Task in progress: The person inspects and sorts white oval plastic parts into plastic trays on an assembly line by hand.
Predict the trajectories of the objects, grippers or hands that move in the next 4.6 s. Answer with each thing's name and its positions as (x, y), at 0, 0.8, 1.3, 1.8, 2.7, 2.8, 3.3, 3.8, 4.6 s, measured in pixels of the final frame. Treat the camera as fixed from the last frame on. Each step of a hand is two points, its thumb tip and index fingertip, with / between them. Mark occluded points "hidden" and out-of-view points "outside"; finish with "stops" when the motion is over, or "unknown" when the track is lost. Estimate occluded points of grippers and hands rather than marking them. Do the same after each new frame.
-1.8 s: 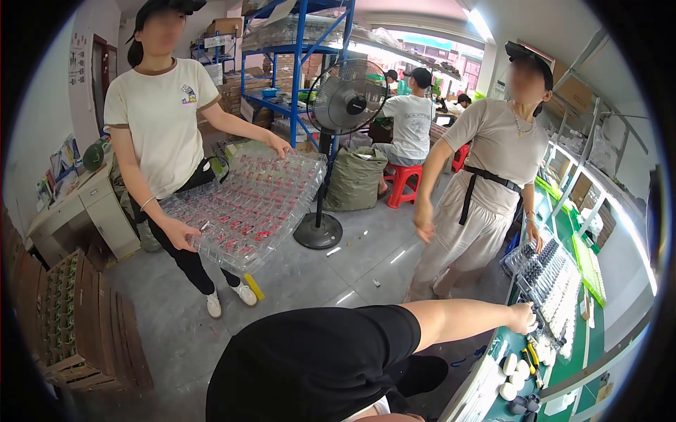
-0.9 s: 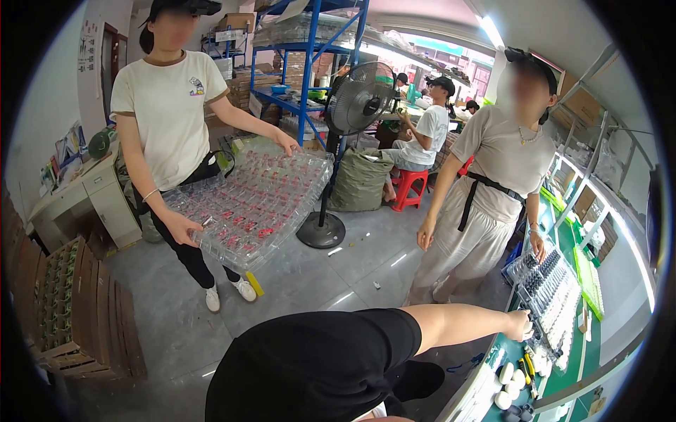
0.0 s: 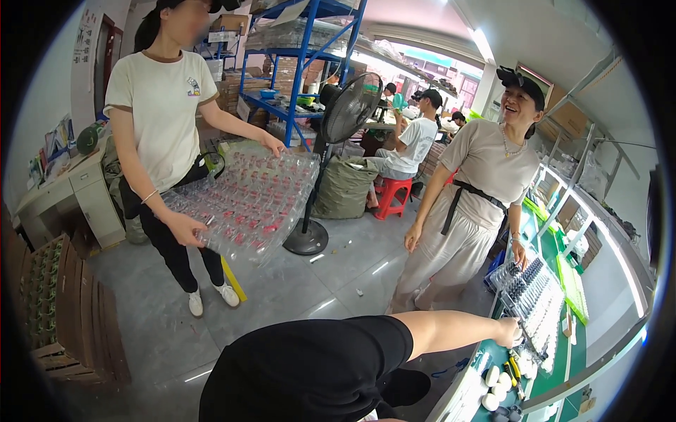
white oval plastic case shell: hidden (507, 321) (517, 339) (523, 312) (519, 319) (516, 315) (476, 353) (477, 360) (477, 359)
white oval plastic case shell: hidden (511, 329) (520, 347) (530, 319) (526, 326) (523, 323) (490, 354) stops
left hand: (506, 344)/(514, 338) (503, 337)/(510, 308) (514, 352)/(523, 327) (525, 325)/(528, 300) (520, 331)/(528, 305) (517, 328)/(525, 302) (485, 361)/(481, 360) stops
right hand: (389, 416)/(389, 407) (399, 420)/(393, 416) (404, 420)/(395, 415) (406, 421)/(396, 415) (405, 418)/(396, 414) (404, 418)/(396, 413) (396, 419)/(389, 415) (395, 419)/(387, 416) unknown

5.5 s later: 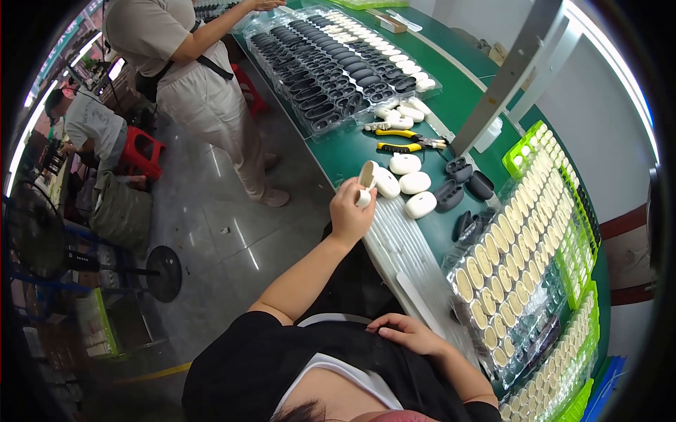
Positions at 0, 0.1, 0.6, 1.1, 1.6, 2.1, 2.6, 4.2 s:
white oval plastic case shell: (362, 198) (364, 200) (365, 202) (354, 171) (357, 169) (281, 58) (293, 256) (305, 245)
white oval plastic case shell: (369, 175) (370, 178) (379, 183) (367, 151) (370, 149) (299, 32) (310, 230) (394, 265)
left hand: (374, 191)/(362, 190) (375, 193)/(363, 193) (376, 200)/(365, 195) (367, 165)/(356, 161) (371, 164)/(360, 159) (306, 47)/(305, 51) (312, 248)/(299, 248) (328, 236)/(323, 235)
right hand: (379, 331)/(370, 329) (381, 330)/(371, 327) (380, 289)/(383, 287) (380, 283)/(385, 287) (382, 284)/(389, 290) (376, 273)/(384, 279) (369, 280)/(377, 283) (390, 251)/(385, 249)

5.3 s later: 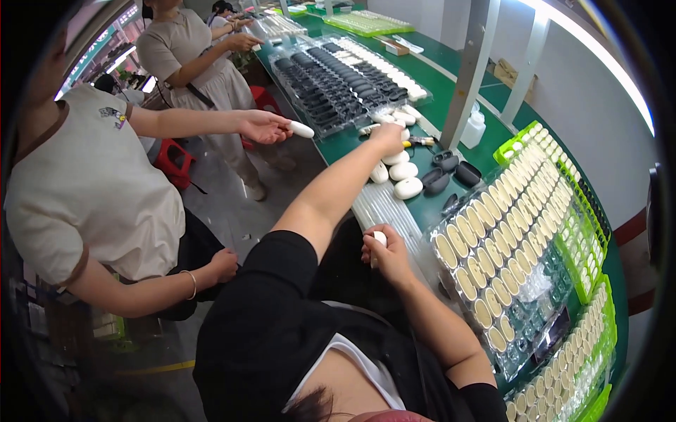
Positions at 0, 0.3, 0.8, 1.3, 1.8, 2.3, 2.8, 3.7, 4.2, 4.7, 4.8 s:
white oval plastic case shell: (404, 134) (382, 164) (342, 170) (342, 166) (368, 148) (421, 128) (429, 131) (271, 161) (271, 262) (281, 243) (278, 240)
left hand: (400, 140)/(402, 131) (384, 165)/(387, 155) (353, 171)/(351, 168) (355, 166)/(352, 164) (379, 150)/(378, 146) (423, 139)/(424, 127) (424, 138)/(430, 129) (320, 130)/(295, 111) (297, 229)/(278, 226) (306, 215)/(290, 208) (304, 212)/(289, 205)

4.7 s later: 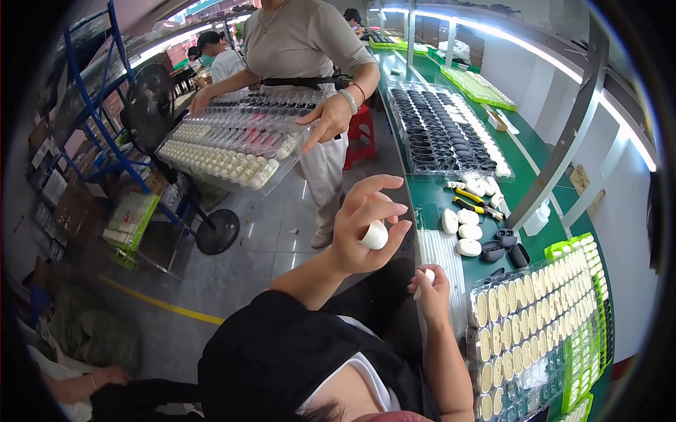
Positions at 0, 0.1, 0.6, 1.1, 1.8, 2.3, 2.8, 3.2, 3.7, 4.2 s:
white oval plastic case shell: (374, 234) (372, 231) (213, 196) (158, 131) (98, 150) (380, 300) (375, 300) (376, 301) (377, 300) (330, 285)
left hand: (403, 222)/(400, 209) (401, 220)/(398, 207) (258, 182)/(252, 158) (181, 121)/(183, 116) (133, 148)/(133, 135) (382, 312)/(384, 306) (378, 311)/(381, 310) (380, 311)/(382, 311) (382, 311)/(384, 310) (343, 292)/(341, 288)

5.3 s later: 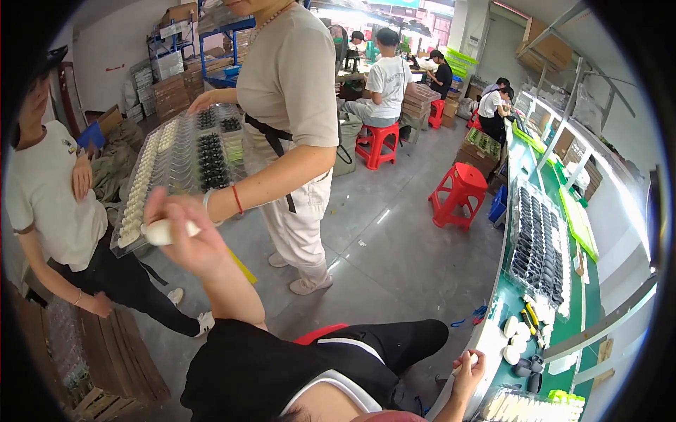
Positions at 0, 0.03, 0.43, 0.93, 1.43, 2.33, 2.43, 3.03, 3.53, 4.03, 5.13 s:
white oval plastic case shell: (167, 231) (161, 234) (122, 231) (241, 258) (282, 240) (300, 231) (299, 232) (353, 248) (405, 286) (402, 290) (400, 297)
left hand: (179, 208)/(170, 190) (166, 209)/(156, 189) (111, 206)/(98, 199) (255, 238)/(217, 223) (304, 222)/(286, 204) (320, 217)/(303, 199) (320, 218)/(304, 200) (373, 247)/(373, 229) (420, 286)/(426, 274) (413, 290)/(416, 279) (408, 299)/(410, 289)

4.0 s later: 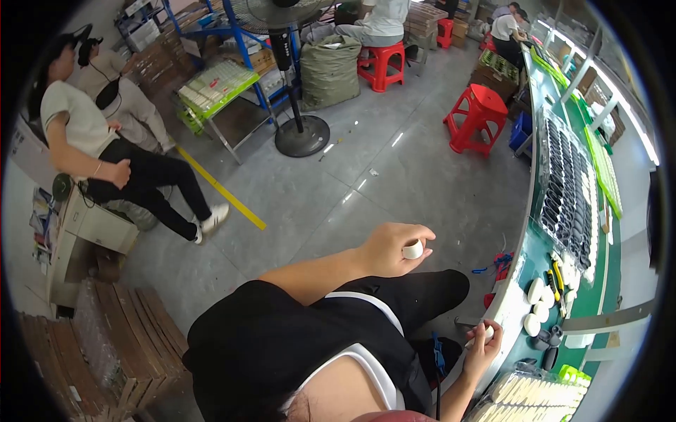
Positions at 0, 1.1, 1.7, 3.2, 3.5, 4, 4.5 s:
white oval plastic case shell: (412, 249) (410, 256) (411, 261) (399, 266) (401, 269) (351, 175) (150, 182)
left hand: (426, 249)/(429, 237) (420, 258)/(423, 247) (419, 265)/(421, 253) (406, 272)/(407, 260) (408, 275)/(409, 264) (368, 174)/(363, 159) (163, 143)/(117, 146)

